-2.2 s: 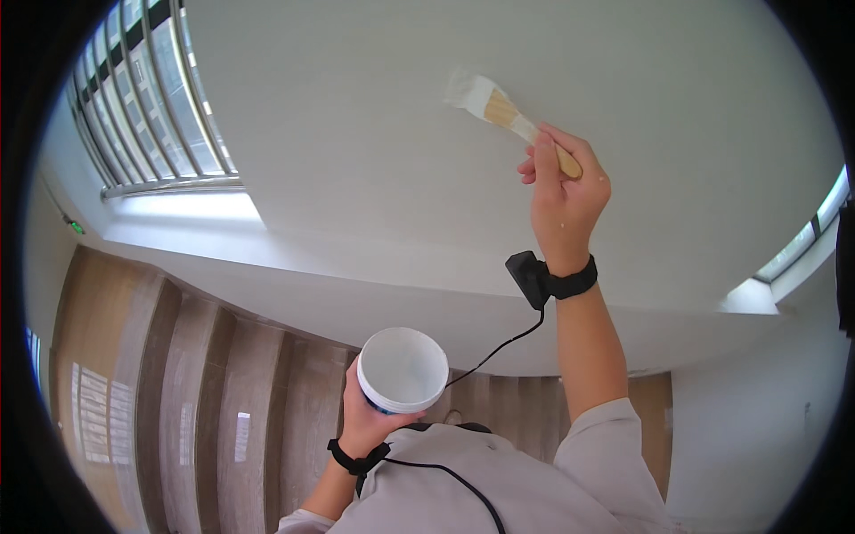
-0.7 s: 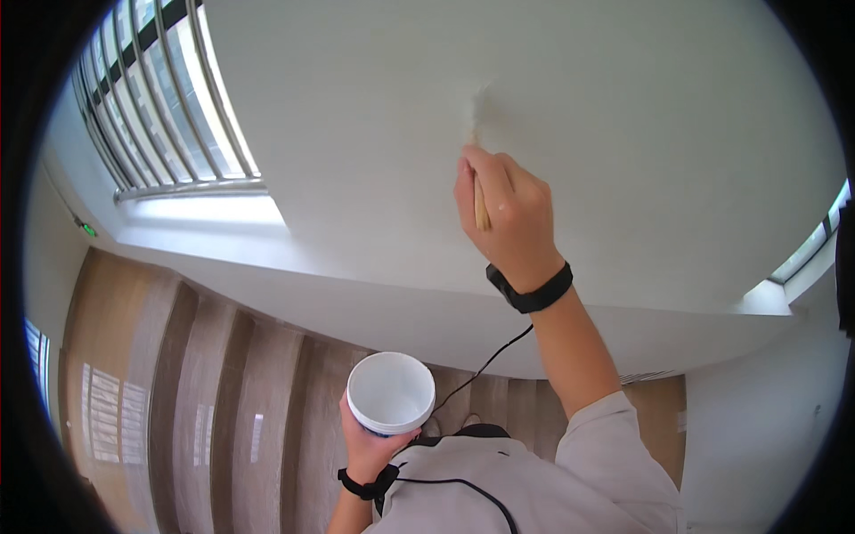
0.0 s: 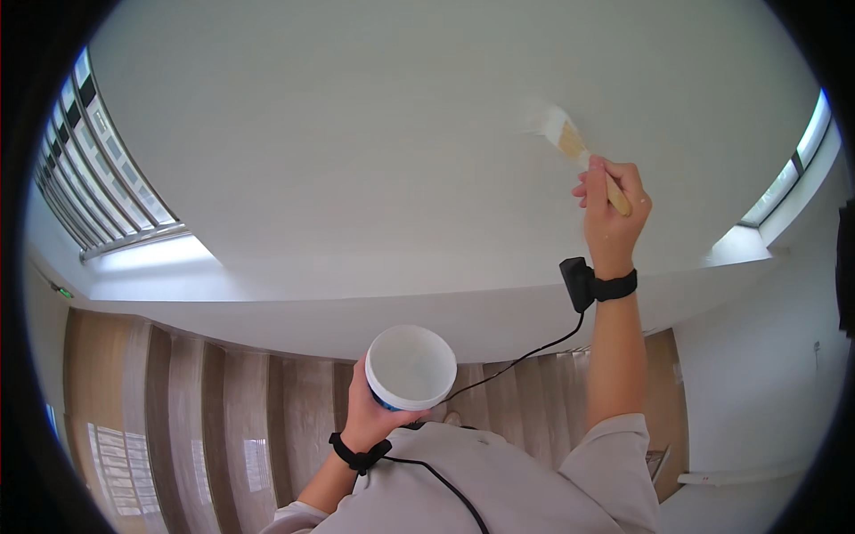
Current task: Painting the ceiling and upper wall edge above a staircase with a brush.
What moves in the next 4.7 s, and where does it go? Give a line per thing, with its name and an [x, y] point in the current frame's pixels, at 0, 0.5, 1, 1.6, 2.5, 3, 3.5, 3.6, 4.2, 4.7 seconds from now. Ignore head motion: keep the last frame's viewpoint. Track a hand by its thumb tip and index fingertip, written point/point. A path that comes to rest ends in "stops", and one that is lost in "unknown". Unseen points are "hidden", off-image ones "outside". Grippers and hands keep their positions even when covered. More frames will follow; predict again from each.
wooden-handled paintbrush: [581, 154] [479, 129] [338, 152] [654, 191] [423, 122] [508, 116] [226, 185] [287, 156] [438, 156] [511, 113]
white paint tub with blue label: [410, 368] [353, 378] [347, 387] [419, 375] [376, 377] [400, 380] [340, 402] [349, 396] [396, 389] [398, 380]
left hand: [428, 412]/[382, 351] [384, 415]/[330, 367] [375, 420]/[320, 377] [440, 419]/[394, 356] [399, 413]/[340, 359] [420, 423]/[375, 357] [373, 433]/[313, 394] [381, 429]/[321, 385] [419, 428]/[369, 371] [419, 421]/[370, 361]
right hand: [592, 164]/[593, 168] [461, 157]/[464, 150] [343, 167]/[349, 159] [651, 203]/[653, 203] [428, 148]/[428, 139] [496, 136]/[499, 127] [235, 211]/[238, 209] [290, 176]/[297, 174] [453, 191]/[452, 188] [519, 129]/[522, 126]

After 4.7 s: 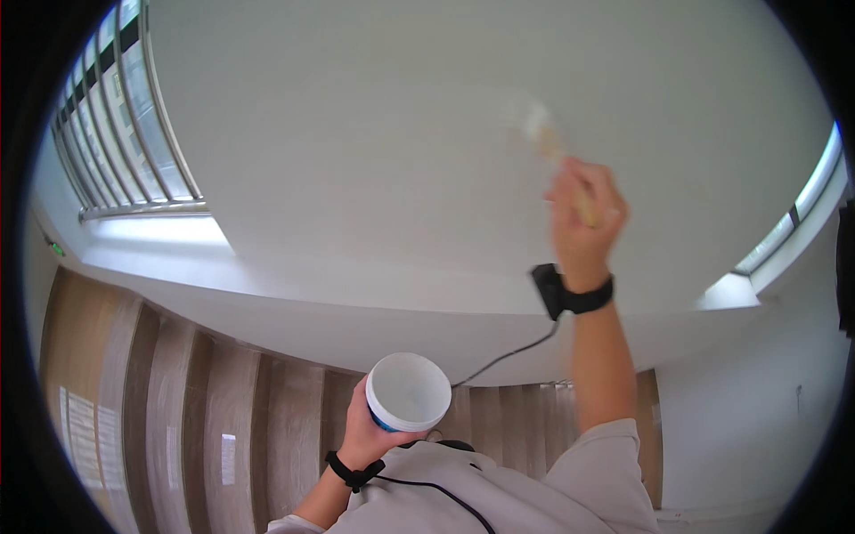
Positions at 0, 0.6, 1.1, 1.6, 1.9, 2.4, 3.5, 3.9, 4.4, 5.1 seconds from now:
wooden-handled paintbrush: [557, 155] [386, 120] [723, 199] [397, 92] [573, 83] [730, 194] [482, 40] [529, 55] [474, 61] [532, 51]
white paint tub with blue label: [407, 392] [420, 393] [446, 388] [412, 392] [419, 384] [428, 378] [374, 387] [359, 380] [364, 388] [371, 388]
left hand: [426, 435]/[381, 372] [437, 435]/[396, 371] [451, 433]/[429, 364] [427, 433]/[390, 375] [433, 425]/[392, 364] [442, 419]/[405, 360] [403, 425]/[348, 371] [382, 422]/[333, 361] [389, 429]/[336, 371] [393, 427]/[343, 370]
right hand: [561, 170]/[565, 167] [385, 141]/[394, 129] [727, 194]/[722, 204] [381, 106]/[399, 109] [576, 80]/[566, 98] [729, 190]/[726, 198] [503, 36]/[501, 50] [545, 55]/[545, 72] [468, 98]/[465, 97] [557, 61]/[558, 70]

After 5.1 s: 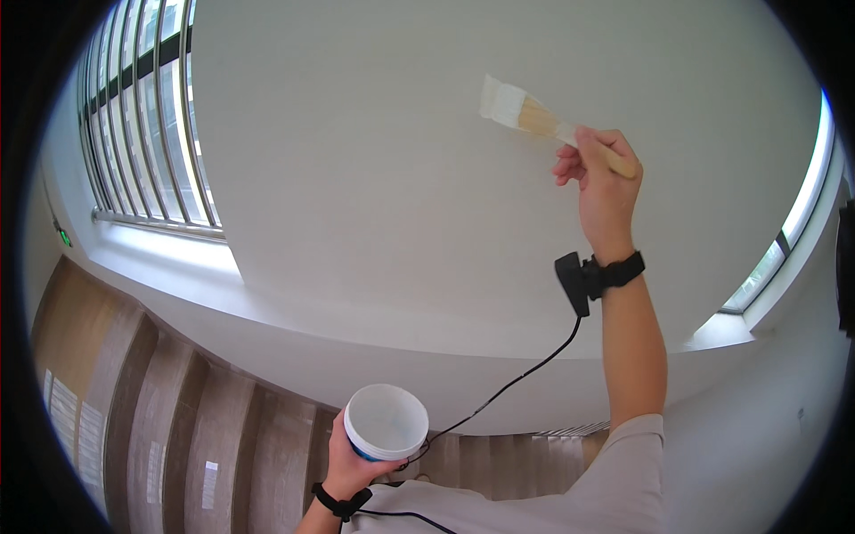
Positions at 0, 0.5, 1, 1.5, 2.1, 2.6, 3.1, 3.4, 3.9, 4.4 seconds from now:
wooden-handled paintbrush: [554, 128] [524, 131] [694, 218] [299, 225] [618, 276] [308, 249] [635, 311] [372, 260] [688, 305] [640, 283]
white paint tub with blue label: [386, 423] [416, 423] [422, 422] [356, 437] [382, 433] [351, 439] [393, 427] [398, 428] [426, 427] [447, 431]
left hand: [406, 461]/[359, 405] [428, 463]/[393, 403] [433, 463]/[403, 398] [384, 473]/[333, 421] [393, 474]/[359, 409] [374, 476]/[327, 423] [404, 463]/[371, 402] [407, 468]/[377, 409] [432, 464]/[405, 408] [455, 467]/[428, 412]
right hand: [575, 138]/[575, 144] [534, 131]/[533, 140] [700, 222]/[697, 225] [291, 232]/[303, 229] [616, 286]/[617, 287] [301, 262]/[309, 260] [631, 317]/[631, 315] [373, 288]/[376, 282] [687, 305]/[684, 310] [643, 295]/[643, 291]

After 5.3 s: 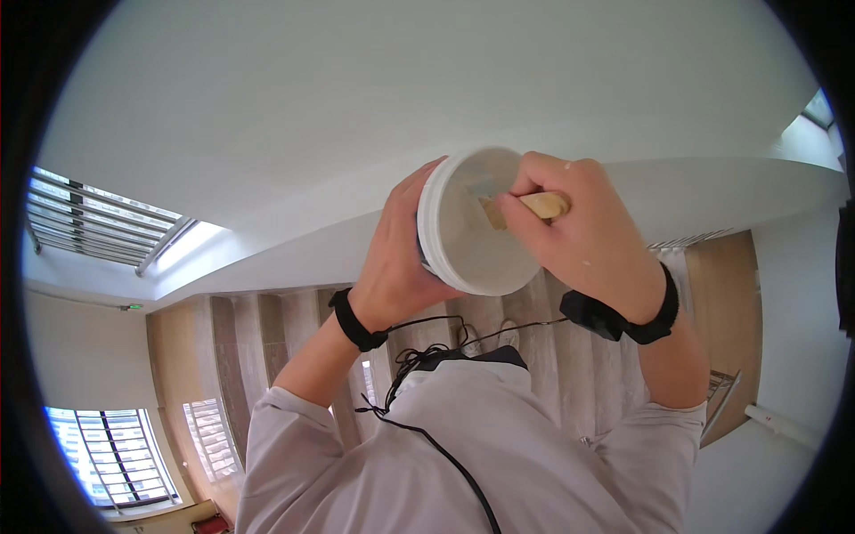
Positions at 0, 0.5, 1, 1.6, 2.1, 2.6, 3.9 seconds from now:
wooden-handled paintbrush: [510, 210] [534, 219] [562, 205] [724, 41] [741, 29] [697, 10] [727, 19]
white paint tub with blue label: [478, 222] [488, 213] [514, 201] [477, 168] [456, 200] [448, 226] [448, 242]
left hand: [485, 272]/[444, 164] [496, 260]/[469, 155] [519, 229]/[461, 157] [495, 220]/[434, 128] [484, 256]/[429, 167] [467, 277]/[409, 197] [467, 287]/[416, 218]
right hand: [516, 198]/[537, 205] [532, 210]/[555, 220] [562, 195]/[574, 209] [763, 64]/[754, 71] [746, 45]/[746, 47] [702, 20]/[702, 21] [732, 29]/[728, 26]

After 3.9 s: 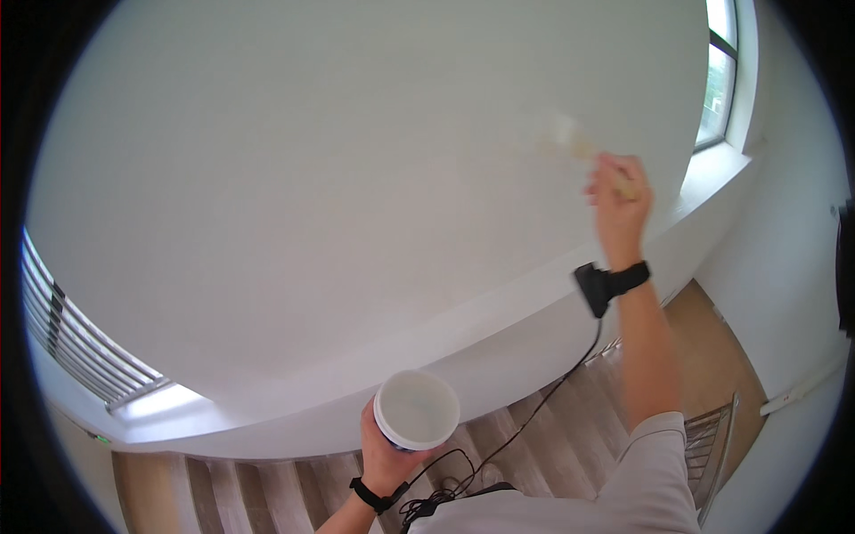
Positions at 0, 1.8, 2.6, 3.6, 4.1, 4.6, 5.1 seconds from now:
wooden-handled paintbrush: [593, 156] [570, 240] [566, 154] [546, 224] [518, 270] [611, 177] [502, 167]
white paint tub with blue label: [415, 411] [409, 439] [418, 435] [414, 436] [417, 438] [416, 440] [437, 442]
left hand: [438, 442]/[386, 397] [438, 468]/[381, 426] [443, 465]/[386, 420] [439, 465]/[386, 421] [444, 467]/[389, 420] [443, 471]/[388, 426] [458, 472]/[408, 425]
right hand: [598, 164]/[594, 163] [583, 229]/[583, 244] [595, 167]/[589, 179] [572, 235]/[568, 246] [533, 282]/[535, 284] [620, 182]/[616, 183] [513, 172]/[508, 170]

